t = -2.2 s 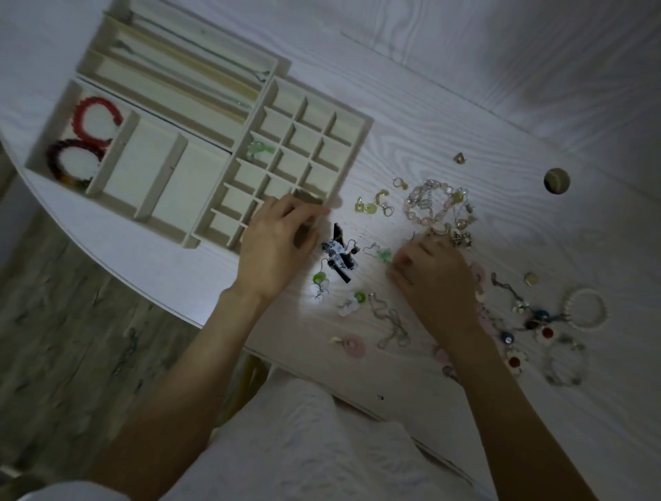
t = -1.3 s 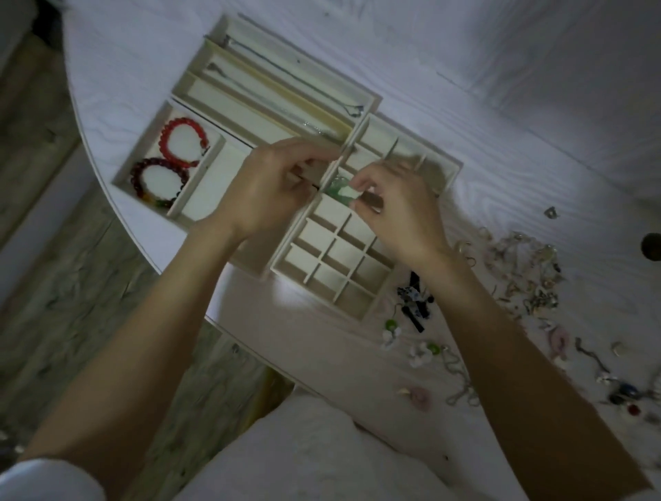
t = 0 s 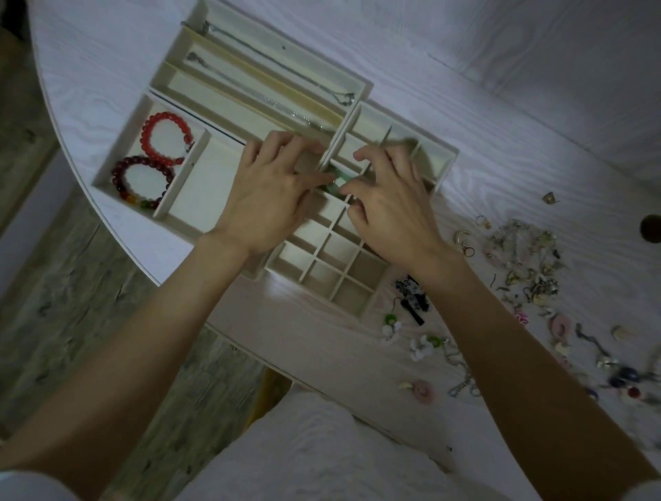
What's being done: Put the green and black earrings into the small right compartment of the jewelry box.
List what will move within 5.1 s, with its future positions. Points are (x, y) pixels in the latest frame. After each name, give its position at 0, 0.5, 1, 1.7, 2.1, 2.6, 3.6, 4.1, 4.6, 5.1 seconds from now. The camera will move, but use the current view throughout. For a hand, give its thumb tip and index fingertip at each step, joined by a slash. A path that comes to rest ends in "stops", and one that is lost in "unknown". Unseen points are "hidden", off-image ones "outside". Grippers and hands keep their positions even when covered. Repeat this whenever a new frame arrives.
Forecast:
round black and gold stud earring: hidden hidden (454, 250) hidden hidden hidden (372, 176) stops
left hand: (309, 186)/(329, 173) (393, 207)/(395, 205) (428, 245)/(424, 245) (389, 254)/(364, 216) (412, 269)/(365, 214) (404, 266)/(364, 214) (397, 266)/(363, 211) stops
right hand: (358, 198)/(348, 194) (475, 227)/(461, 209) (456, 259)/(460, 247) (486, 265)/(480, 254) (454, 283)/(452, 282) (457, 260)/(453, 257) (390, 169)/(390, 164) (382, 166)/(383, 164) (380, 157)/(383, 156) (474, 242)/(470, 227)

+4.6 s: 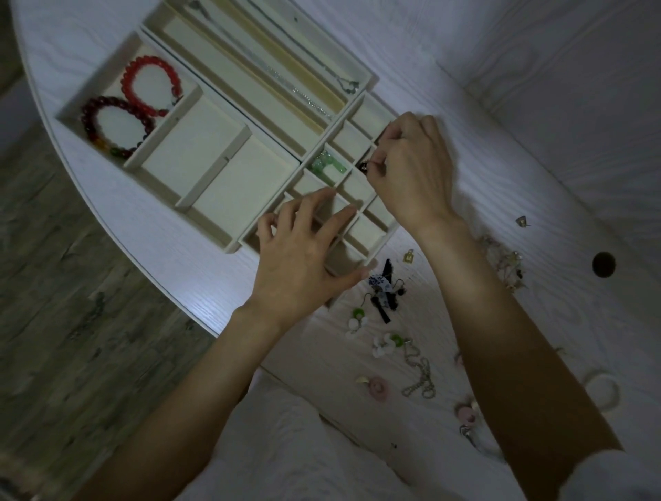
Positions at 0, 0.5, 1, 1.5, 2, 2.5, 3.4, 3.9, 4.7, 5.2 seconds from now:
small gold square earring: (408, 256) (408, 256) (408, 256) (411, 259) (405, 184) (405, 190) (397, 191) (390, 187) stops
right hand: (375, 152)/(378, 152) (451, 249)/(450, 235) (410, 296)/(416, 269) (416, 261)/(419, 261) (406, 181)/(408, 175) (413, 176)/(413, 183) (413, 176)/(411, 184) (395, 177)/(398, 177) (408, 176)/(413, 183) (397, 164)/(411, 174)

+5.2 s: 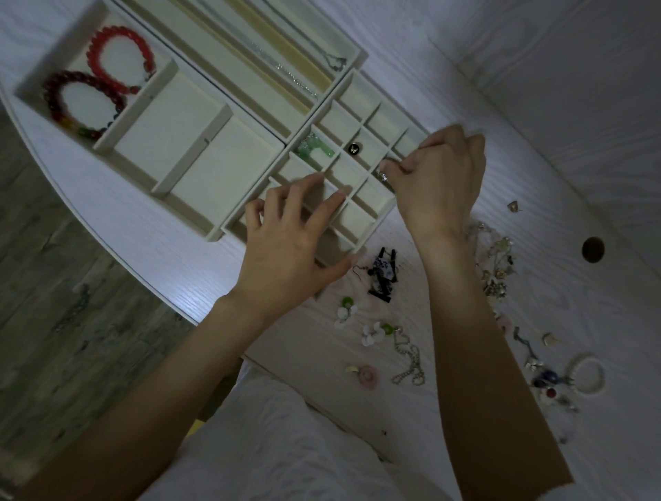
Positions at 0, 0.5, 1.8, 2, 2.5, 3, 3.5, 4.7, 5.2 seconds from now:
gold crescent earring: hidden hidden hidden hidden hidden hidden (435, 226) (427, 220) (404, 209)
right hand: (388, 147)/(402, 157) (412, 165)/(412, 170) (384, 167)/(391, 168) (382, 167)/(393, 163) (381, 164)/(392, 163) (396, 163)/(400, 159) (436, 284)/(444, 261) (430, 223)/(421, 209) (404, 218)/(408, 201)

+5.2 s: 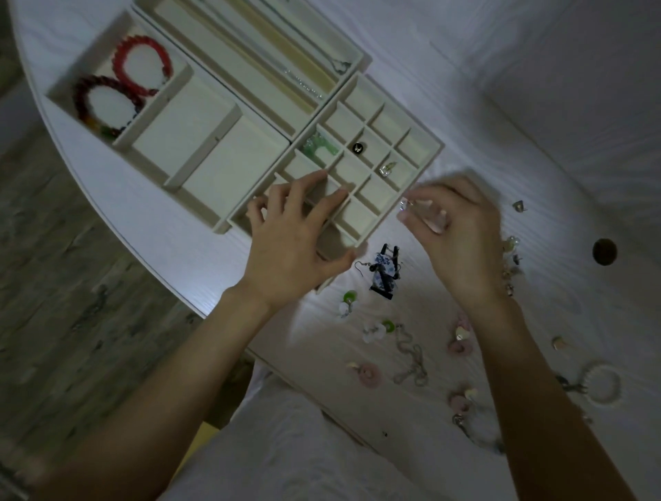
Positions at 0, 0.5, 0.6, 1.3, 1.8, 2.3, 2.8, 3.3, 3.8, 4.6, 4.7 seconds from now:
gold crescent earring: (404, 204) (366, 196) stops
right hand: (404, 212)/(408, 196) (385, 195)/(385, 190) (372, 193)/(377, 189) (369, 195)/(372, 193) (368, 194)/(373, 186) (366, 193)/(369, 187) (366, 194)/(372, 186) (372, 195)/(374, 189) (380, 182)/(378, 178) (377, 185)/(361, 188) (378, 185)/(364, 182)

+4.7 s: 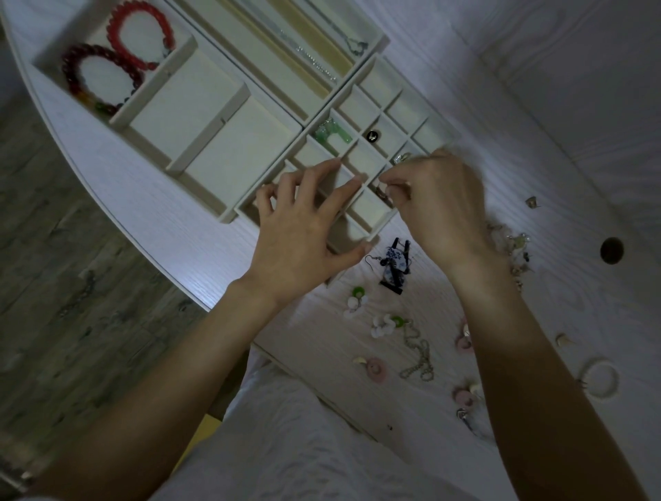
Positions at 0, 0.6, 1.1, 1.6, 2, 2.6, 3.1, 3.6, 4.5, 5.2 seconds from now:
black tassel earring with blue-white charm: (395, 270) (399, 266) (435, 254) (489, 240) (459, 258) (477, 274) (375, 216) (368, 212) (362, 216) (360, 215)
left hand: (372, 240)/(354, 174) (370, 239)/(353, 178) (376, 246)/(358, 179) (457, 293)/(468, 214) (430, 260)/(444, 234) (442, 287)/(457, 229) (364, 198)/(373, 189) (330, 215)/(349, 196) (332, 213)/(350, 210) (327, 214)/(342, 200)
right hand: (394, 178)/(379, 175) (406, 282)/(408, 253) (440, 256)/(444, 247) (472, 242)/(487, 214) (471, 237)/(479, 234) (489, 260)/(494, 257) (389, 211)/(384, 206) (384, 222)/(383, 219) (379, 209)/(375, 208) (388, 223)/(378, 206)

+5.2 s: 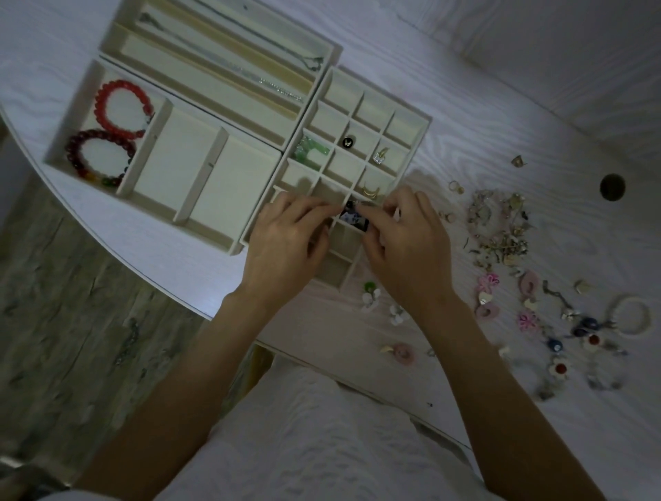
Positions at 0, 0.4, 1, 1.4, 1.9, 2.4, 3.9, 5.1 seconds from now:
black tassel earring with blue-white charm: (384, 263) (384, 263) (384, 263) (384, 263) (384, 263) (389, 261) (359, 212) (356, 211)
left hand: (322, 223)/(333, 206) (323, 217)/(335, 205) (321, 219)/(334, 204) (430, 275)/(432, 260) (467, 318)/(461, 279) (361, 286)/(354, 256) (332, 221)/(341, 201) (334, 225)/(323, 213)
right hand: (379, 218)/(366, 204) (377, 223)/(359, 214) (385, 215)/(373, 203) (502, 299)/(504, 277) (518, 312)/(528, 286) (415, 257)/(415, 247) (385, 220)/(376, 214) (365, 209)/(366, 214)

